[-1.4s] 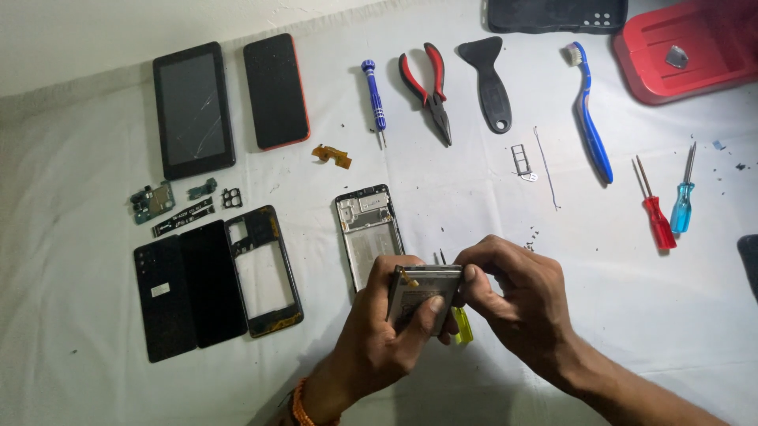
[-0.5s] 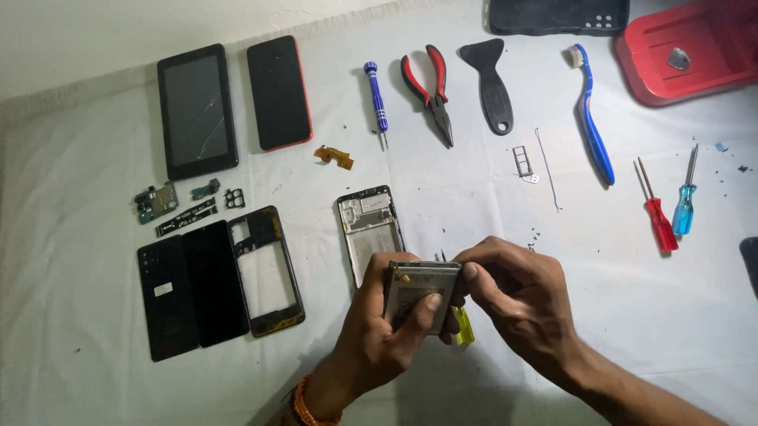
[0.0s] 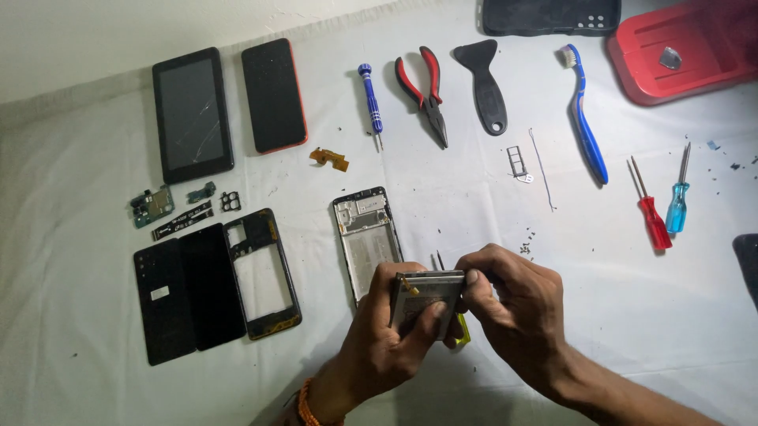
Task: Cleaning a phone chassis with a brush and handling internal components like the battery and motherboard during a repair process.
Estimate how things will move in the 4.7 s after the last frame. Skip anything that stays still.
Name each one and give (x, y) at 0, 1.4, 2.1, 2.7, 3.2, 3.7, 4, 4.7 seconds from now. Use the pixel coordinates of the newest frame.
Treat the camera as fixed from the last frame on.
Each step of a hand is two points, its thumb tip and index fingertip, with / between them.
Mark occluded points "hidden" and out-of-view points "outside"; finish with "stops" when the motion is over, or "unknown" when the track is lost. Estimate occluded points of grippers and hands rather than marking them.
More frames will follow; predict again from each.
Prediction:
silver phone battery: (425, 304) (414, 296) (420, 292) (419, 303) (424, 310) (417, 290) (415, 292) (425, 255)
left hand: (439, 307)/(426, 282) (429, 298)/(415, 275) (434, 298)/(428, 277) (418, 302)/(445, 283) (422, 313)/(441, 290) (431, 291)/(420, 274) (429, 293)/(425, 277) (426, 284)/(419, 241)
right hand: (475, 270)/(464, 277) (459, 266)/(452, 276) (470, 269)/(459, 281) (456, 282)/(450, 287) (461, 295)/(455, 289) (449, 257)/(462, 281) (456, 265)/(455, 283) (459, 236)/(452, 242)

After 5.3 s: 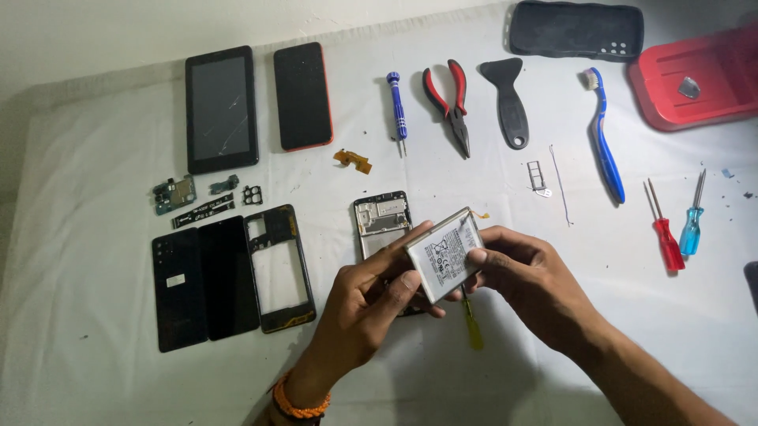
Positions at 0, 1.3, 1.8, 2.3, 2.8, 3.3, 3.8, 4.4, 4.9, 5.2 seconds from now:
silver phone battery: (448, 254) (442, 253) (446, 293) (464, 298) (449, 284) (458, 301) (441, 288) (427, 271) (431, 270) (437, 277)
left hand: (416, 275)/(431, 223) (443, 289)/(430, 231) (453, 296)/(464, 261) (460, 303)/(475, 265) (440, 302)/(440, 291) (452, 311)/(453, 315) (442, 309)/(442, 309) (420, 336)/(444, 309) (426, 321)/(439, 307) (431, 323)/(442, 312)
right hand: (470, 256)/(454, 256) (453, 267)/(449, 271) (467, 282)/(464, 259) (476, 290)/(482, 274) (482, 307)/(490, 299) (490, 337)/(496, 321) (494, 314)/(489, 311) (476, 297)/(487, 297) (473, 297)/(487, 296) (470, 289)/(458, 245)

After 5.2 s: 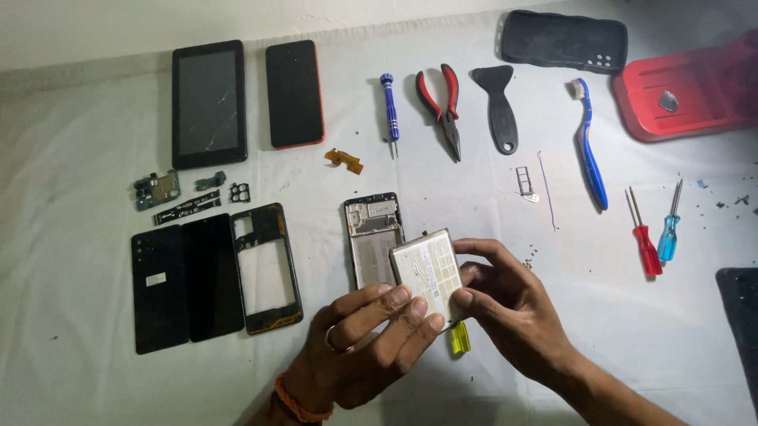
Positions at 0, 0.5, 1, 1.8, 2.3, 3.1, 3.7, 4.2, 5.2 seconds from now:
silver phone battery: (429, 282) (439, 288) (435, 297) (444, 264) (425, 255) (431, 260) (447, 274) (460, 279) (458, 287)
left hand: (423, 328)/(434, 317) (436, 325)/(443, 325) (417, 299)/(430, 291) (452, 305)/(428, 257) (400, 264)/(418, 244) (401, 260)/(420, 241) (425, 277)/(442, 238) (438, 293)/(458, 249) (436, 284)/(456, 246)
right hand: (461, 294)/(449, 250) (460, 300)/(452, 283) (454, 296)/(444, 283) (462, 293)/(464, 254) (448, 288)/(430, 265) (464, 259)/(466, 233) (468, 255)/(468, 254) (477, 259)/(479, 255) (479, 254)/(477, 265)

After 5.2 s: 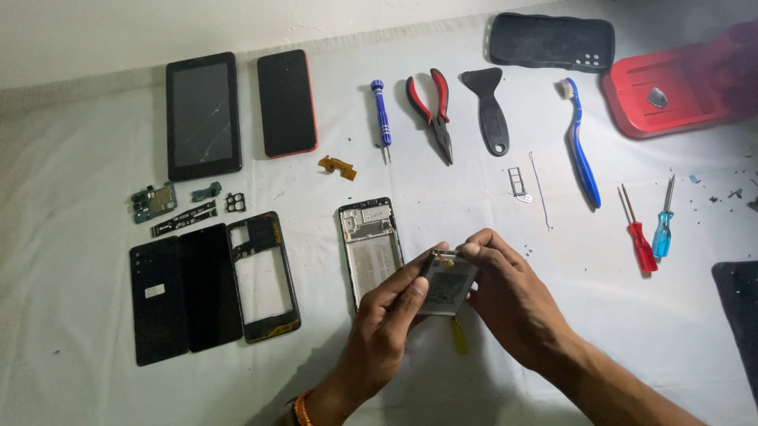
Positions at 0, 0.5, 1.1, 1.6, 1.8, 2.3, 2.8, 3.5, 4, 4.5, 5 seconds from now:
silver phone battery: (448, 284) (420, 259) (419, 253) (424, 251) (423, 249) (420, 249) (429, 251) (453, 226) (421, 258) (413, 273) (409, 280)
left hand: (424, 282)/(444, 244) (391, 260)/(402, 226) (414, 282)/(396, 222) (399, 259)/(399, 225) (398, 260)/(398, 225) (396, 257)/(397, 223) (413, 274)/(404, 226) (353, 247)/(358, 207) (399, 267)/(403, 235) (385, 257)/(391, 259) (382, 258)/(383, 270)
right hand: (468, 251)/(466, 262) (441, 266)/(435, 252) (446, 261)/(438, 253) (450, 255)/(435, 242) (442, 264)/(427, 237) (434, 282)/(427, 235) (434, 274)/(423, 246) (463, 250)/(459, 219) (431, 280)/(422, 248) (425, 291)/(414, 264) (420, 297)/(410, 266)

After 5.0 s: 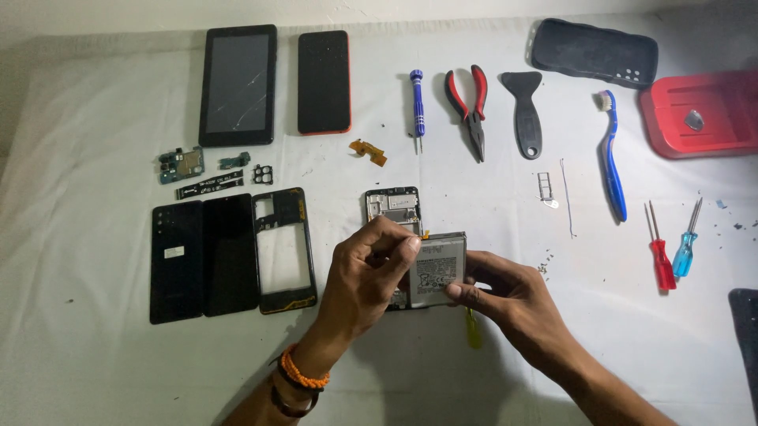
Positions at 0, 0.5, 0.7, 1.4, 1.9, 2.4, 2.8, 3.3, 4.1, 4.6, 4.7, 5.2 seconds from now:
silver phone battery: (437, 270) (445, 265) (445, 267) (448, 266) (442, 270) (449, 263) (448, 267) stops
left hand: (416, 244)/(413, 257) (406, 238)/(424, 233) (414, 245)/(424, 242) (413, 250)/(423, 245) (414, 248)/(417, 248) (417, 251)/(424, 238) (418, 255)/(421, 254) (418, 258)/(429, 246) (428, 263)/(434, 247) (427, 259)/(431, 238) (427, 261)/(434, 242) (426, 265)/(430, 233)
right hand: (447, 287)/(436, 257) (455, 283)/(446, 254) (455, 289)/(446, 259) (461, 287)/(455, 259) (454, 290)/(450, 256) (462, 284)/(462, 262) (460, 282)/(460, 265) (462, 285)/(463, 263) (462, 283)/(463, 261) (463, 284)/(466, 264) (462, 285)/(466, 262) (461, 286)/(467, 269)

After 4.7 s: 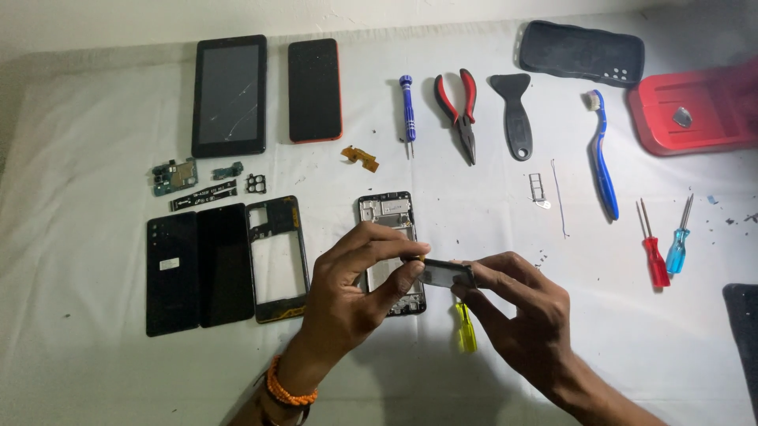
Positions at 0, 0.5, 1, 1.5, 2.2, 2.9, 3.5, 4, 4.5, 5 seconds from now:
silver phone battery: (445, 275) (445, 276) (440, 276) (440, 277) (437, 280) (435, 281) (435, 281) (435, 256) (406, 248) (462, 244)
left hand: (419, 267)/(425, 247) (418, 270)/(422, 238) (412, 264)/(421, 238) (411, 259)/(414, 253) (403, 264)/(406, 264) (408, 264)/(414, 260) (405, 261)/(411, 260) (412, 257)/(415, 245) (384, 247)/(384, 232) (383, 243)/(372, 191)
right hand: (457, 288)/(459, 265) (456, 289)/(461, 272) (455, 296)/(453, 268) (456, 297)/(453, 263) (452, 298)/(450, 267) (451, 300)/(448, 272) (453, 299)/(446, 271) (459, 283)/(458, 237) (475, 264)/(461, 244) (484, 254)/(481, 236)

